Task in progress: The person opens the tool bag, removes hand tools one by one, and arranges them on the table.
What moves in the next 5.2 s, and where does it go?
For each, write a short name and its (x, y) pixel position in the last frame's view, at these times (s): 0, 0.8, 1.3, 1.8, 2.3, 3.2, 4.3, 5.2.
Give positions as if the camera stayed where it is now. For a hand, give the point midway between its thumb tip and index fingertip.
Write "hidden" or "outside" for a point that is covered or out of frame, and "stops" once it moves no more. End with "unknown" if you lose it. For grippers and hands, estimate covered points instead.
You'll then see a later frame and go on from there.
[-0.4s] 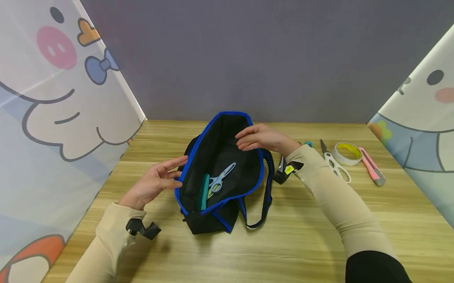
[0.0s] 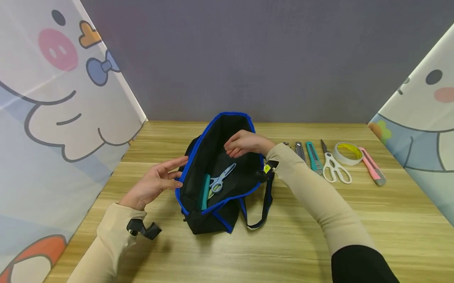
light blue scissors: (221, 178) (221, 179) (216, 178) (214, 178) (223, 168) (239, 160) (279, 180) (291, 203)
right hand: (224, 149) (229, 161) (223, 159) (219, 156) (226, 146) (243, 134) (282, 154) (293, 182)

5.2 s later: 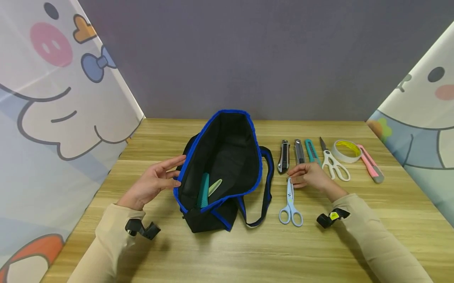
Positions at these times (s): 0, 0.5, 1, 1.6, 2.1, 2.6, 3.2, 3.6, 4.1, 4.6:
light green scissors: (213, 189) (213, 189) (213, 189) (213, 189) (213, 189) (213, 189) (213, 189) (214, 190) (211, 185) (214, 176)
right hand: (292, 180) (292, 180) (291, 172) (266, 156) (236, 150) (216, 160) (218, 182) (221, 186) (219, 180) (215, 159)

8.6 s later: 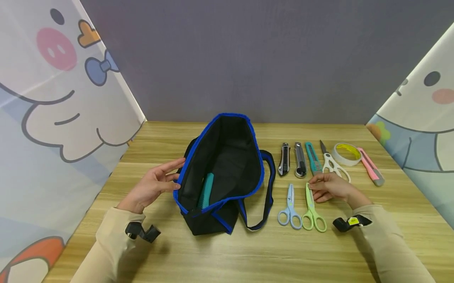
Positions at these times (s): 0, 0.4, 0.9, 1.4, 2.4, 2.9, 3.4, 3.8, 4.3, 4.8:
light green scissors: (311, 208) (312, 209) (314, 213) (316, 217) stops
large teal utility knife: (208, 191) (208, 191) (208, 191) (208, 191) (208, 191) (208, 191) (208, 191) (205, 196) (221, 182) (220, 182)
right hand: (313, 189) (312, 188) (313, 189) (306, 190) (275, 171) (226, 160) (208, 183) (206, 188) (217, 178) (224, 178)

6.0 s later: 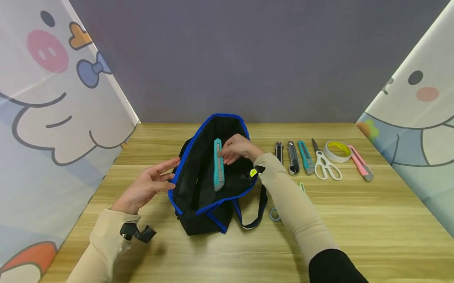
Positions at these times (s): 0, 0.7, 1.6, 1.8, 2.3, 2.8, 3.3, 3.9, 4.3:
large teal utility knife: (219, 164) (228, 156) (274, 159) (288, 164) (315, 187) (324, 206) stops
right hand: (218, 157) (230, 146) (277, 148) (292, 155) (320, 177) (329, 196) (328, 197) (319, 178) (276, 159)

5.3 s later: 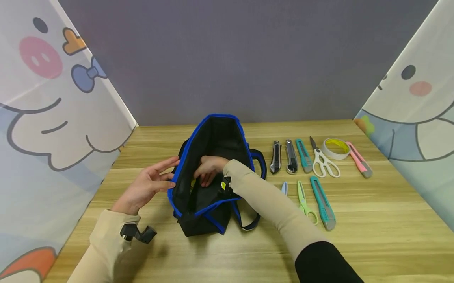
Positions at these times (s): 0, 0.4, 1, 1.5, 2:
yellow glue stick: (192, 185) (192, 186) (196, 191) (205, 173) (212, 160)
right hand: (194, 182) (192, 184) (195, 183) (203, 164) (211, 148)

